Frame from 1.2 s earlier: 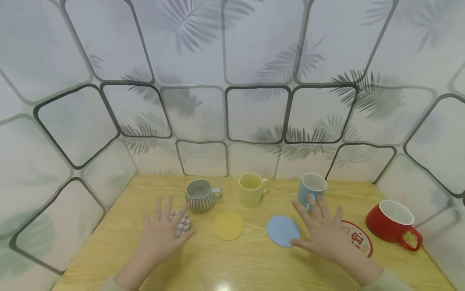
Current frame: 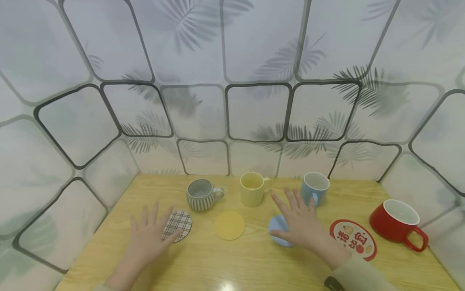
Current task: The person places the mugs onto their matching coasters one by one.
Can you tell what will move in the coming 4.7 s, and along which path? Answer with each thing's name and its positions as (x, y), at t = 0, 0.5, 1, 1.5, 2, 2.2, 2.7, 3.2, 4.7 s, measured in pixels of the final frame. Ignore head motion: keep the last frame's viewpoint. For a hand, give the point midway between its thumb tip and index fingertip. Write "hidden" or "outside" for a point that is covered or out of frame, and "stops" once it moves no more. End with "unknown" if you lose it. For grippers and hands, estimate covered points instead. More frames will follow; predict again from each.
left hand: (178, 218) (173, 220) (167, 223) (164, 225) (164, 228) stops
right hand: (270, 212) (262, 210) (252, 209) (244, 210) (236, 208) (232, 208) (225, 207) (222, 204) (217, 196)

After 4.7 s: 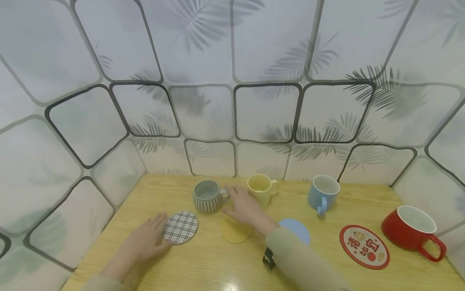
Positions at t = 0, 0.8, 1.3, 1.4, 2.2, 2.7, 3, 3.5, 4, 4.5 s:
right hand: (224, 197) (221, 195) (223, 193) (223, 194) (223, 198) (222, 201) (221, 202) (218, 204) stops

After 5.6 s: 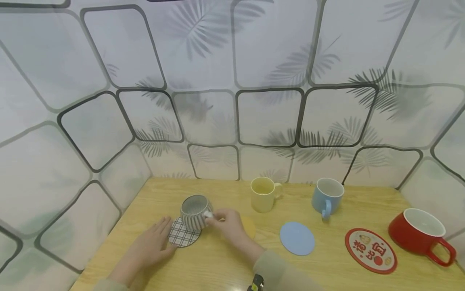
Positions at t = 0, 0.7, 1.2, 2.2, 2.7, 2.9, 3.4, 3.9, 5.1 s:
gray striped mug: (196, 213) (189, 217) (187, 220) (184, 224) stops
right hand: (206, 219) (198, 226) (192, 237) (177, 248) (172, 248) (171, 248) (170, 249) (169, 251) (172, 252)

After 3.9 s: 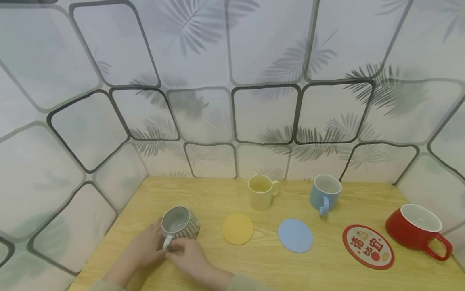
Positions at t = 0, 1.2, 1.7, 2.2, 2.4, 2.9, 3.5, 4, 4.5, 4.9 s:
left hand: (172, 234) (171, 233) (168, 232) (164, 231) (163, 229) (161, 225) (166, 222) (178, 223) (188, 227) (195, 231)
right hand: (165, 251) (169, 252) (172, 254) (179, 246) (182, 240) (191, 228) (202, 220) (209, 217) (216, 212) (222, 208)

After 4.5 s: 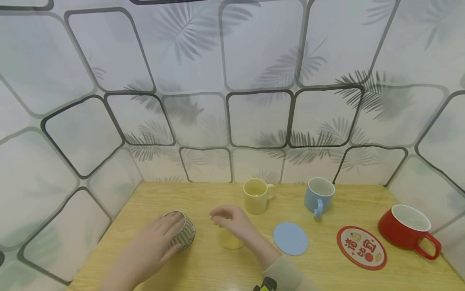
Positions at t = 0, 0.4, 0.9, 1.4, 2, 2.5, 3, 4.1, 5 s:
left hand: (184, 232) (190, 235) (197, 237) (203, 239) (208, 241) (210, 242) (213, 242) (218, 238) (222, 232)
right hand: (212, 216) (218, 212) (226, 209) (234, 207) (242, 203) (249, 202) (256, 200) (270, 192) (279, 190)

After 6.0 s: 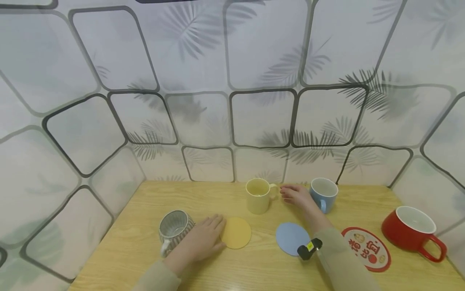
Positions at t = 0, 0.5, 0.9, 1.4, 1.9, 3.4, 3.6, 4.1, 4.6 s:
right hand: (282, 188) (275, 186) (269, 186) (268, 187) (269, 187) (264, 203) (264, 202) (265, 203) (261, 205)

